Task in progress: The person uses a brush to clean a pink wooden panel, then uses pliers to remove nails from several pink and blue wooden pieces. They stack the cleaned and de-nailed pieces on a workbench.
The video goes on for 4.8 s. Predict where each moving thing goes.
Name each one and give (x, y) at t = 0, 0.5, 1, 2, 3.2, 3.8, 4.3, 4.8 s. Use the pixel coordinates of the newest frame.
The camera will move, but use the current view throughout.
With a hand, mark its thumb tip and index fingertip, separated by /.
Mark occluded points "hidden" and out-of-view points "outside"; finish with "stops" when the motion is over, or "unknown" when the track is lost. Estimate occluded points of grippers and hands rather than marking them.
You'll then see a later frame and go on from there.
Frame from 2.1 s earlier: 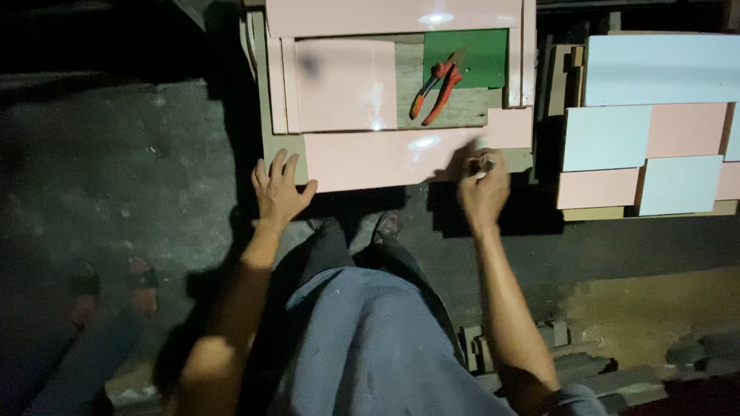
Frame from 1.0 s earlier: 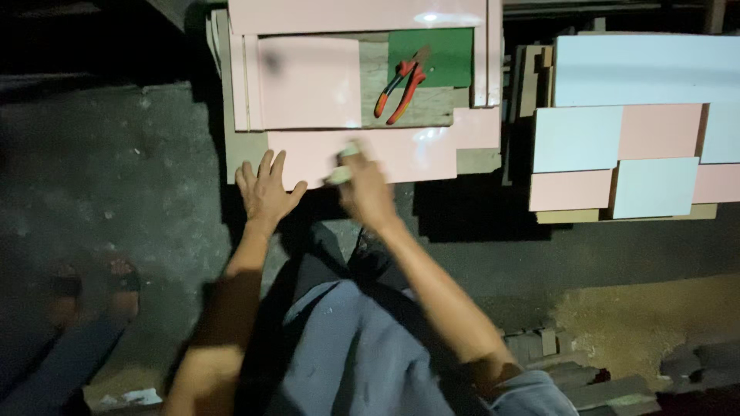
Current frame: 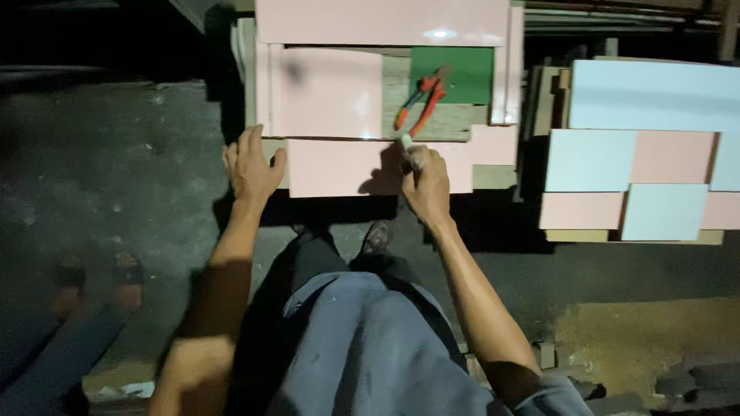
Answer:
wide paint brush: (410, 151) (348, 96) (393, 66) (448, 1) outside outside (455, 11) (531, 36)
left hand: (280, 152)/(259, 126) (286, 152)/(279, 127) (305, 146)/(300, 114) (312, 78)/(292, 48) (287, 43)/(277, 16) (297, 58)/(283, 16) (300, 56)/(282, 20) (314, 83)/(293, 45)
right hand: (412, 168)/(410, 152) (345, 104)/(342, 94) (375, 66)/(389, 60) (443, 2)/(439, 14) outside (329, 19)/(330, 6) (446, 34)/(451, 12) (503, 27)/(511, 23)

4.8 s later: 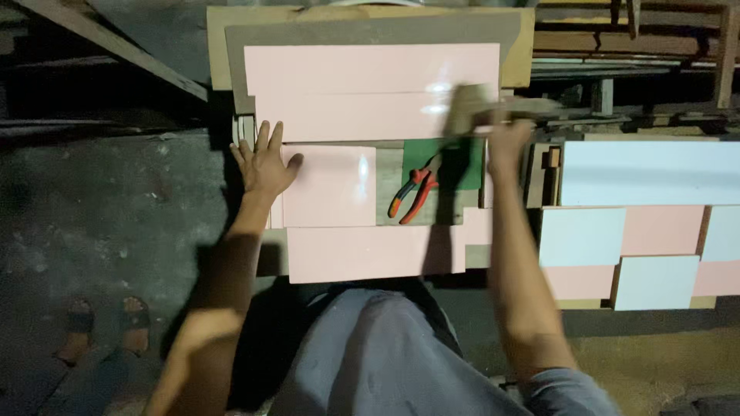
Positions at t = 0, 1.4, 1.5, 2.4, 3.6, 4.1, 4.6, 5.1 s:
wide paint brush: (517, 110) (306, 212) (303, 211) (291, 228) stops
red-handled pliers: (416, 188) (416, 188) (416, 188) (409, 170) (455, 164) (459, 153) (466, 146) (478, 144)
long pink laminate strip: (372, 116) (372, 116) (372, 116) (372, 116) (359, 105) (362, 103) stops
left hand: (300, 160)/(278, 124) (273, 196)/(266, 183) (272, 199)/(263, 181) (259, 140)/(243, 126) (230, 111)/(230, 114) (230, 116)/(233, 115) (232, 116)/(235, 118) (232, 111)/(230, 108)
right hand: (488, 102)/(497, 95) (311, 249)/(299, 237) (304, 250)/(298, 237) (412, 178)/(434, 178) (481, 176)/(471, 170) (486, 170)/(473, 162) (486, 163)/(475, 156) (469, 173)/(471, 161)

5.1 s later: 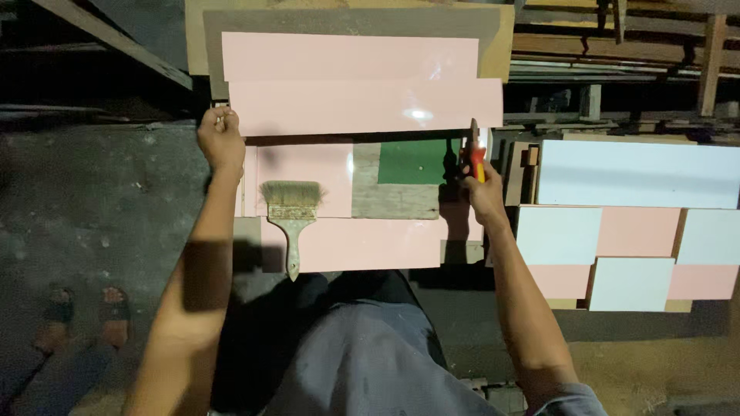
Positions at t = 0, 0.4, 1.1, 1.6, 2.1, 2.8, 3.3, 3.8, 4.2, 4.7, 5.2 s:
red-handled pliers: (475, 154) (510, 189) (556, 317) (638, 360) outside outside outside outside outside outside outside
long pink laminate strip: (365, 106) (394, 136) (454, 275) (549, 317) (661, 309) (716, 238) (688, 198) (691, 192) (659, 173) (689, 178) (690, 179)
left hand: (233, 113)/(231, 110) (240, 144)/(238, 141) (300, 270)/(299, 264) (388, 294)/(385, 288) (490, 286)/(485, 281) (559, 223)/(547, 217) (531, 188)/(522, 185) (522, 183)/(516, 183) (519, 179)/(513, 175) (530, 179)/(527, 178) (539, 177)/(534, 167)
right hand: (466, 182)/(468, 170) (491, 211)/(500, 185) (536, 317)/(545, 295) (606, 353)/(620, 332) (690, 346)/(705, 324) outside (738, 248)/(732, 231) outside outside outside (739, 219)/outside

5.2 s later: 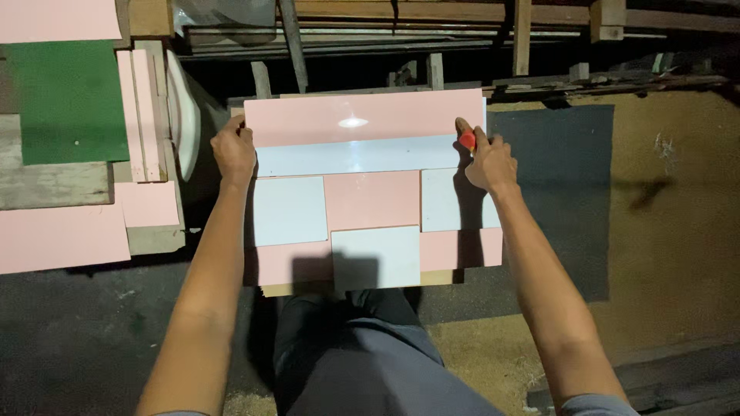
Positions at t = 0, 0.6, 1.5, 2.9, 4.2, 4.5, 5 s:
red-handled pliers: (467, 139) (504, 110) (498, 121) (282, 220) (161, 272) (137, 276) (160, 273)
long pink laminate strip: (364, 117) (366, 117) (369, 120) (376, 102) stops
left hand: (246, 129)/(243, 119) (245, 129)/(243, 115) (248, 132)/(244, 116) (111, 232)/(114, 229) outside outside outside
right hand: (476, 164)/(480, 127) (482, 126)/(516, 119) (481, 138)/(508, 124) (288, 252)/(278, 221) (161, 303)/(164, 287) (131, 307)/(135, 288) (154, 304)/(162, 279)

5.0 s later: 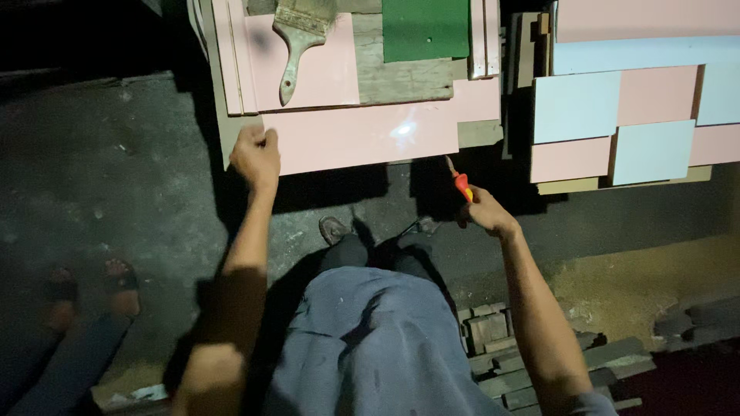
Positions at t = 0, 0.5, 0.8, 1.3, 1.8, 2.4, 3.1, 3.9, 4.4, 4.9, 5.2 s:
red-handled pliers: (461, 184) (449, 179) (450, 185) (458, 203) (513, 213) (612, 218) (644, 212) (705, 195) (673, 197) (674, 190) (674, 190)
shorter pink laminate strip: (362, 136) (353, 141) (355, 143) (365, 159) (427, 164) (537, 178) (584, 163) (656, 155) (631, 155) (632, 150) (632, 149)
left hand: (270, 129)/(260, 127) (264, 174)/(259, 177) (268, 184)/(265, 181) (278, 196)/(276, 192) (332, 199)/(329, 196) (444, 216)/(437, 213) (488, 196)/(481, 194) (570, 187)/(561, 186) (555, 184)/(547, 184) (553, 180)/(545, 179) (552, 178)/(541, 177)
right hand: (463, 211)/(454, 193) (456, 207)/(447, 187) (452, 211)/(446, 191) (459, 225)/(457, 205) (512, 235)/(514, 212) (611, 241)/(613, 217) (643, 234)/(645, 211) (709, 214)/(708, 193) (677, 213)/(676, 195) stops

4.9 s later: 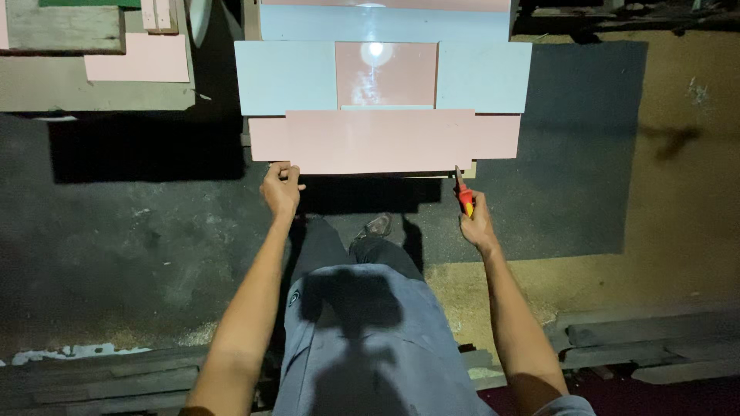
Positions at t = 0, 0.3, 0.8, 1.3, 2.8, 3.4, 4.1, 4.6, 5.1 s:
wide paint brush: outside outside outside outside outside outside outside outside (89, 15)
red-handled pliers: (464, 195) (463, 195) (463, 193) (470, 199) (413, 190) (214, 172) (121, 108) (90, 110) (119, 125)
shorter pink laminate strip: (380, 142) (381, 141) (379, 140) (382, 142) (363, 155) stops
left hand: (295, 167)/(292, 165) (295, 166)/(291, 164) (294, 165)/(290, 164) (294, 165)/(289, 165) (196, 176)/(194, 174) (32, 167)/(30, 166) outside (13, 84)/outside (108, 81)/(103, 69)
right hand: (465, 214)/(469, 193) (464, 216)/(468, 195) (463, 216)/(468, 191) (479, 220)/(468, 200) (416, 220)/(411, 187) (219, 201)/(218, 169) (125, 136)/(129, 112) (89, 137)/(96, 109) (107, 153)/(122, 134)

